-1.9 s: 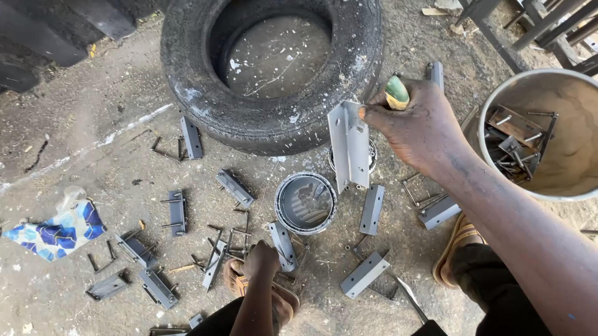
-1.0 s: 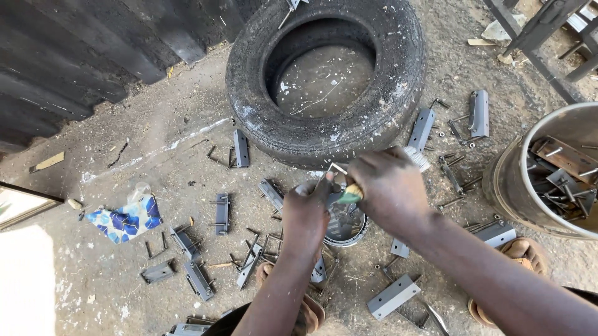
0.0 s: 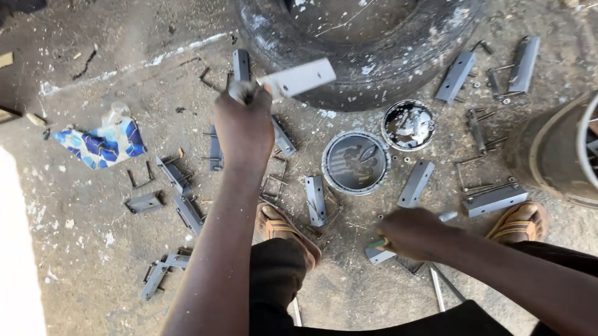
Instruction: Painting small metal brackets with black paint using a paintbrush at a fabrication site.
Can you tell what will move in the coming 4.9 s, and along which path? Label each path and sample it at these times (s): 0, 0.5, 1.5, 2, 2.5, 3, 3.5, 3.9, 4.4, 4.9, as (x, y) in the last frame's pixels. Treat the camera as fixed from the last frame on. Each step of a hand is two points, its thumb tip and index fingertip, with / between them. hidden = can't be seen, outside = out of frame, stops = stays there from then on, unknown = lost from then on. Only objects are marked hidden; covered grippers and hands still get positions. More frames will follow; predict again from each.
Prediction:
paintbrush with green-tipped handle: (397, 237) (356, 219) (306, 190) (290, 208) (444, 138) (451, 118) (455, 113) (458, 116) (456, 115) (448, 119)
grey angle bracket with two holes: (297, 78) (240, 78) (208, 99) (219, 74) (321, 109) (364, 123) stops
square steel U-bolt: (273, 188) (273, 188) hidden hidden (382, 152) (388, 132) (384, 121) (385, 122) (383, 122) (375, 124)
left hand: (264, 95)/(269, 112) (209, 80)/(209, 94) (183, 110)/(187, 127) (181, 96)/(186, 112) (275, 92)/(279, 88) (325, 93)/(327, 105) (320, 88)/(323, 106) (323, 88)/(317, 112) stops
right hand: (388, 246)/(394, 247) (339, 219)/(335, 219) (277, 190)/(277, 193) (283, 215)/(281, 196) (398, 144)/(389, 160) (406, 121)/(395, 120) (411, 118)/(410, 103) (413, 119)/(404, 110) (409, 118)/(401, 115) (402, 122)/(378, 82)

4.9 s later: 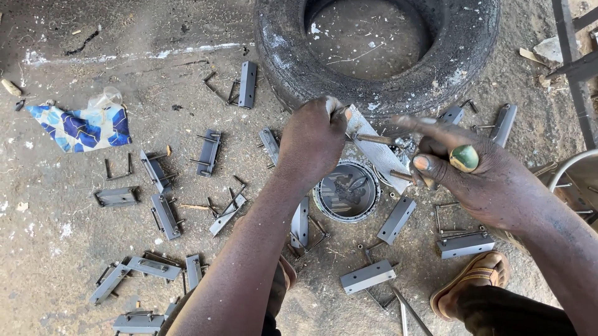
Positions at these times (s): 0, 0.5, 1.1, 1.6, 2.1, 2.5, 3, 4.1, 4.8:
paintbrush with green-tipped handle: (460, 163) (463, 160) (467, 161) (457, 159) (457, 157) (466, 139) (436, 161) (428, 172) (428, 155)
grey angle bracket with two holes: (377, 149) (380, 149) (386, 150) (385, 155) (379, 154) (392, 144) (382, 142) (378, 104) (396, 120)
square steel U-bolt: (397, 157) (400, 156) (406, 158) (402, 162) (398, 159) (415, 140) (392, 135) (379, 108) (384, 119)
left hand: (339, 113)/(335, 132) (344, 113)/(342, 125) (346, 117)/(352, 126) (360, 127)/(351, 142) (357, 132)/(351, 145) (358, 131)/(359, 140) (353, 134)/(360, 146) (324, 107)/(336, 119) (371, 119)/(364, 134)
right hand: (419, 159)/(399, 118) (422, 155)/(408, 131) (427, 160)/(408, 133) (419, 160)/(405, 136) (419, 160)/(406, 141) (440, 138)/(416, 117) (441, 143)/(419, 150) (408, 152)/(403, 133) (404, 149)/(394, 160)

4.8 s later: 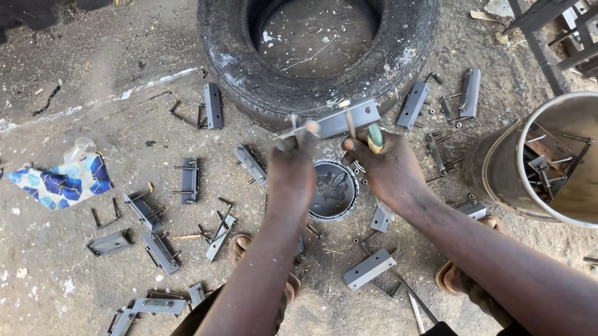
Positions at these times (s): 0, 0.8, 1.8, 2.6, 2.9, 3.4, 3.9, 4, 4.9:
paintbrush with green-tipped handle: (376, 149) (472, 130) (344, 168) (334, 176) (323, 178) (328, 178) (324, 181) (323, 178) (360, 186)
grey angle bracket with two holes: (336, 121) (320, 140) (209, 232) (240, 223) (250, 226) (261, 214) (274, 208) (271, 204) (285, 230)
square steel U-bolt: (325, 123) (310, 141) (210, 227) (239, 212) (252, 212) (263, 201) (276, 198) (272, 194) (290, 221)
left hand: (308, 128)/(312, 140) (328, 153)/(314, 164) (188, 257)/(213, 202) (235, 233)/(224, 196) (247, 243)/(229, 203) (260, 239)/(238, 199) (270, 222)/(254, 180) (263, 221)/(251, 178) (282, 253)/(265, 203)
right hand: (350, 148)/(345, 160) (445, 92)/(434, 117) (341, 155)/(348, 160) (332, 177)/(334, 178) (313, 177)/(324, 182) (324, 176)/(330, 187) (321, 182)/(329, 188) (319, 181)/(327, 186) (363, 189)/(357, 185)

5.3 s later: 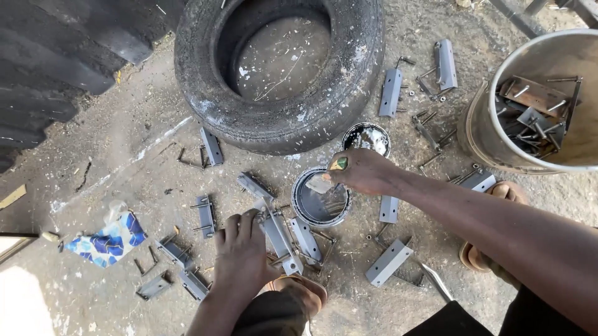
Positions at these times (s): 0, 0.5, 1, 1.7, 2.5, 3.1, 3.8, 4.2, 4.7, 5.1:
paintbrush with green-tipped handle: (329, 175) (332, 167) (336, 132) (330, 123) (324, 130) (322, 131) (337, 121) (331, 123) (320, 181) (319, 186)
grey angle bracket with two holes: (280, 241) (289, 218) (301, 213) (302, 229) (294, 235) (294, 237) (300, 226) (316, 229) (338, 237) (342, 245)
square steel U-bolt: (283, 237) (289, 213) (294, 207) (299, 221) (293, 228) (292, 230) (305, 226) (323, 219) (345, 226) (344, 230)
left hand: (274, 274)/(255, 226) (290, 248)/(275, 210) (291, 245)/(274, 222) (287, 254)/(273, 240) (281, 271)/(262, 198) (275, 270)/(262, 199) (296, 260)/(271, 246) (309, 256)/(312, 242) (329, 264)/(335, 255) (334, 277)/(336, 259)
right hand: (328, 177)/(332, 163) (336, 167)/(332, 155) (352, 127)/(346, 124) (355, 105)/(341, 112) (345, 115)/(332, 114) (347, 117)/(326, 110) (354, 107)/(351, 113) (322, 109)/(336, 131) (310, 176)/(322, 178) (311, 183)/(323, 186)

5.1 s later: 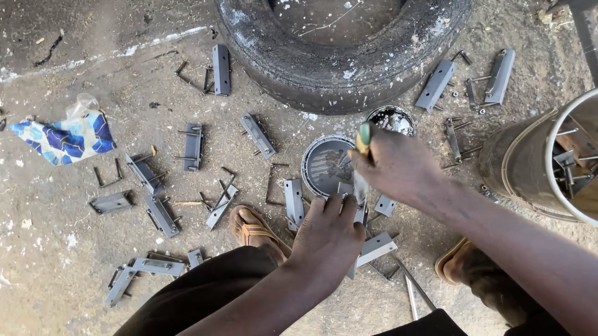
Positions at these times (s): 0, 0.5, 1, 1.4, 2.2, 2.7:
paintbrush with green-tipped handle: (362, 161) (365, 153) (362, 143) (389, 128) (390, 151) (397, 115)
grey angle bracket with two holes: (356, 229) (349, 221) (352, 203) (357, 206) (348, 197) (321, 178)
square steel U-bolt: (363, 215) (359, 215) (363, 206) (368, 214) (359, 206) (325, 173)
left hand: (338, 258)/(346, 242) (342, 248)/(345, 235) (336, 247)/(346, 235) (326, 243)/(346, 226) (298, 277)/(337, 228) (311, 203)/(303, 170)
right hand: (354, 154)/(365, 162) (360, 147)/(365, 150) (377, 140)/(374, 110) (401, 124)/(411, 131) (382, 140)/(385, 150) (402, 113)/(395, 121)

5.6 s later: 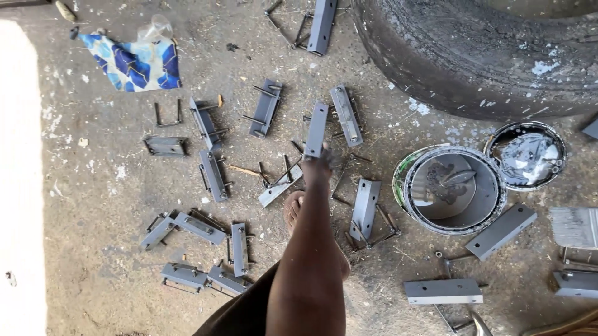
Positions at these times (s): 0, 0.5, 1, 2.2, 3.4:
paintbrush with green-tipped handle: hidden hidden outside outside (538, 198)
grey angle bracket with two holes: (317, 131) (326, 140) stops
grey bracket with U-bolt fitted: (281, 184) (281, 180) (281, 160) outside outside
left hand: (330, 145)/(324, 150) (274, 191)/(276, 190) (281, 150)/(281, 148) outside (474, 32)/(499, 27)

